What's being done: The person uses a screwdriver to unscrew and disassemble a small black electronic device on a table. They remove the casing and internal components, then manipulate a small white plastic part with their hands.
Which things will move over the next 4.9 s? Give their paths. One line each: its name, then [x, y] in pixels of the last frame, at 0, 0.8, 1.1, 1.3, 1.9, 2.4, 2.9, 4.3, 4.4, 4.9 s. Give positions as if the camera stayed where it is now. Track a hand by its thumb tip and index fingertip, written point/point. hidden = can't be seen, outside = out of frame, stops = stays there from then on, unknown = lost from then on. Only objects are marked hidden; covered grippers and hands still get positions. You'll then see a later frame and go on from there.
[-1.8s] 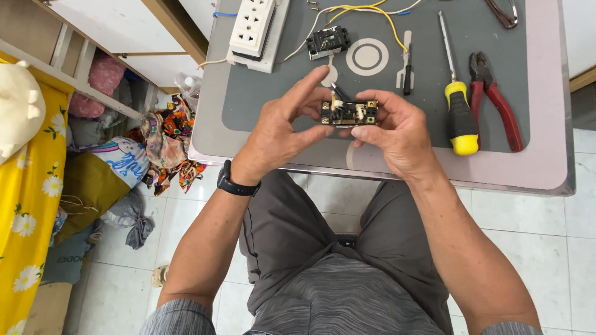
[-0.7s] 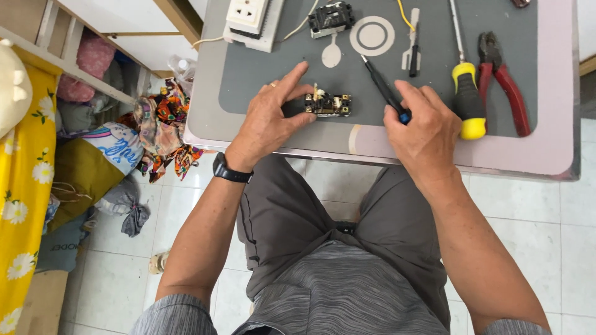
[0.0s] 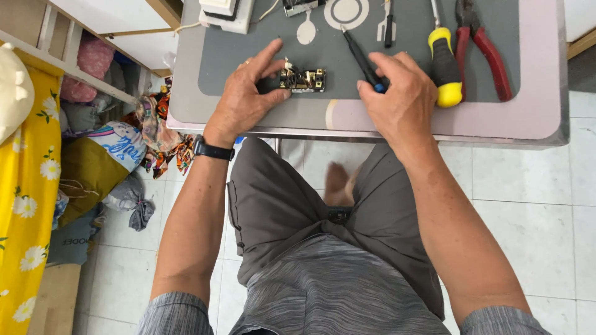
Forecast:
small black screwdriver with blue cap: [363, 61] [361, 70] [361, 69] [358, 66] [351, 53] stops
left hand: [288, 96]/[280, 41] [283, 99]/[283, 76] [283, 97]/[284, 76] [281, 97]/[280, 59] [285, 93]/[296, 44] [290, 99]/[288, 50] [286, 98]/[276, 52] stops
right hand: [363, 83]/[370, 56] [365, 84]/[366, 65] [364, 82]/[369, 70] [357, 82]/[369, 78] [351, 86]/[360, 58] [334, 80]/[340, 63] [314, 92]/[312, 77] [308, 87]/[304, 80] stops

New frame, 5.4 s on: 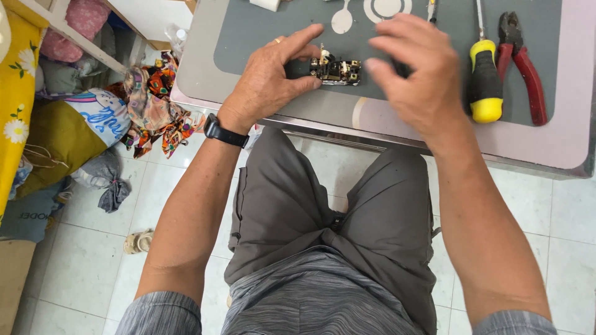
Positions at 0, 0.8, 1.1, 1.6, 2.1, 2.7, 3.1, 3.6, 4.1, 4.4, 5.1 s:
small black screwdriver with blue cap: [402, 67] [403, 61] [404, 59] [405, 60] [401, 59] [398, 57] [399, 56] [401, 57] [404, 57] [403, 55] [398, 48]
switch mechanism with white plastic levers: [331, 63] [335, 57] [335, 57] [337, 60] [337, 65] [334, 70] [337, 69] [339, 70] [341, 68] [342, 68] [336, 71]
left hand: [316, 83]/[322, 28] [320, 79]/[321, 27] [321, 82]/[320, 26] [323, 83]/[323, 24] [322, 86]/[325, 25] [316, 91]/[328, 34] [316, 91]/[328, 34] [313, 89]/[327, 33] [318, 90]/[330, 31] [319, 91]/[332, 32] [339, 99]/[321, 47]
right hand: [372, 61]/[373, 42] [396, 88]/[409, 71] [407, 83]/[412, 62] [410, 84]/[412, 62] [400, 84]/[408, 61] [399, 79]/[406, 59] [399, 80]/[406, 59] [408, 80]/[409, 58] [403, 77]/[411, 55] [402, 79]/[413, 57] [424, 66]/[431, 48]

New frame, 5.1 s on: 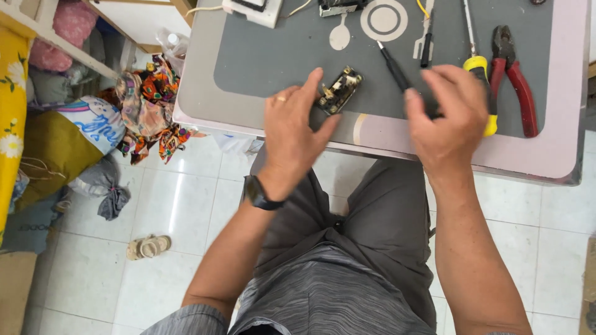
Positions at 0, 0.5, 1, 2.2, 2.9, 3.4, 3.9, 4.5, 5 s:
black circuit breaker body with brass terminals: [340, 91] [348, 97] [347, 99] [348, 102] [353, 94] [344, 93] [345, 95] [343, 94] [340, 96]
switch mechanism with white plastic levers: [333, 93] [349, 96] [351, 93] [353, 95] [354, 90] [338, 96] [341, 87] stops
left hand: [337, 118]/[318, 72] [312, 120]/[309, 75] [319, 108]/[337, 56] [327, 113]/[331, 60] [325, 117]/[312, 71] [343, 115]/[328, 58] [320, 107]/[339, 49] [316, 105]/[331, 50] [316, 105]/[323, 52]
right hand: [418, 90]/[424, 74] [335, 124]/[372, 108] [364, 116]/[369, 82] [363, 118]/[367, 94] [348, 124]/[374, 106] [377, 121]/[373, 109] [360, 108]/[371, 90] [359, 108]/[366, 79] [360, 103]/[375, 98]

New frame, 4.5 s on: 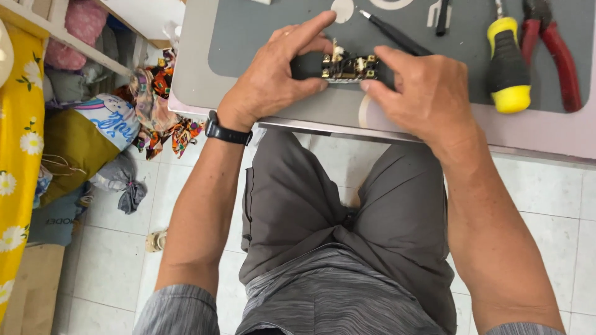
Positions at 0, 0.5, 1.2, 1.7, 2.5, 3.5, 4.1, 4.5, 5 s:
left hand: [320, 83]/[332, 14] [320, 83]/[323, 17] [321, 81]/[329, 21] [326, 81]/[332, 21] [322, 85]/[322, 20] [324, 86]/[320, 18] [325, 88]/[321, 22] [321, 88]/[321, 20] [328, 91]/[334, 19]
right hand: [369, 85]/[377, 51] [370, 79]/[387, 73] [370, 83]/[379, 60] [374, 79]/[385, 57] [371, 80]/[372, 49] [374, 76]/[368, 44] [375, 77]/[371, 40] [375, 78]/[373, 49] [370, 82]/[374, 55]

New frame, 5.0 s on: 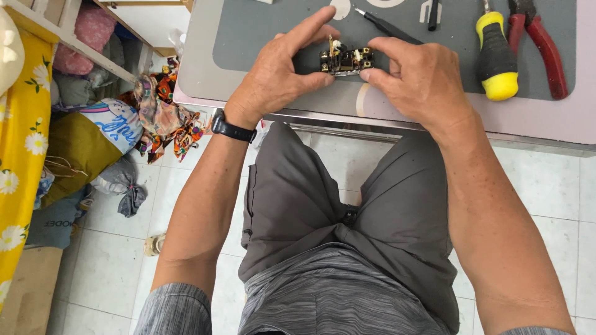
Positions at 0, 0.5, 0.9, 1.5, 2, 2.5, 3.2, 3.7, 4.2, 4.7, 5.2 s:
left hand: [328, 80]/[332, 9] [335, 70]/[342, 8] [332, 68]/[336, 4] [331, 70]/[336, 4] stops
right hand: [367, 72]/[370, 48] [355, 54]/[360, 33] [342, 42]/[364, 61] [354, 42]/[352, 49] [350, 45]/[348, 47] [355, 41]/[352, 46] [353, 41]/[348, 41] [346, 47]/[343, 60] [354, 43]/[350, 46] [335, 53]/[331, 39] [351, 42]/[348, 46]

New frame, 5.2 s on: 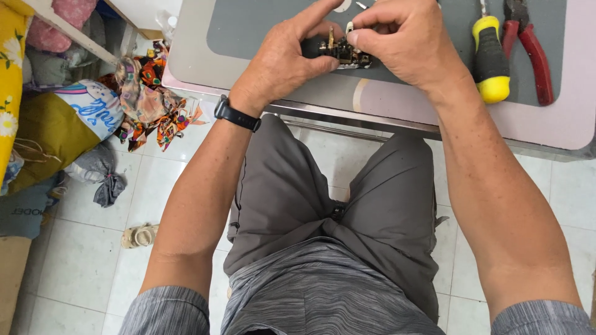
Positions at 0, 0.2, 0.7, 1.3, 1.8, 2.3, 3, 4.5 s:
black circuit breaker body with brass terminals: [346, 57] [347, 57] [353, 55] [346, 55] [347, 55] [347, 54] [348, 50] [360, 67]
switch mechanism with white plastic levers: [343, 45] [343, 45] [348, 42] [349, 42] [351, 38] [351, 34] outside [346, 87]
left hand: [332, 64]/outside [333, 63]/outside [337, 53]/outside [348, 37]/[353, 34] [350, 30]/[355, 33] [353, 23]/[355, 24] outside [323, 83]/[332, 69]
right hand: [354, 33]/[351, 36] [356, 34]/[351, 36] [364, 25]/[351, 29] [364, 67]/[368, 36] [368, 65]/[369, 38] [368, 65]/[369, 38] [372, 61]/[370, 35] [377, 97]/[364, 84]

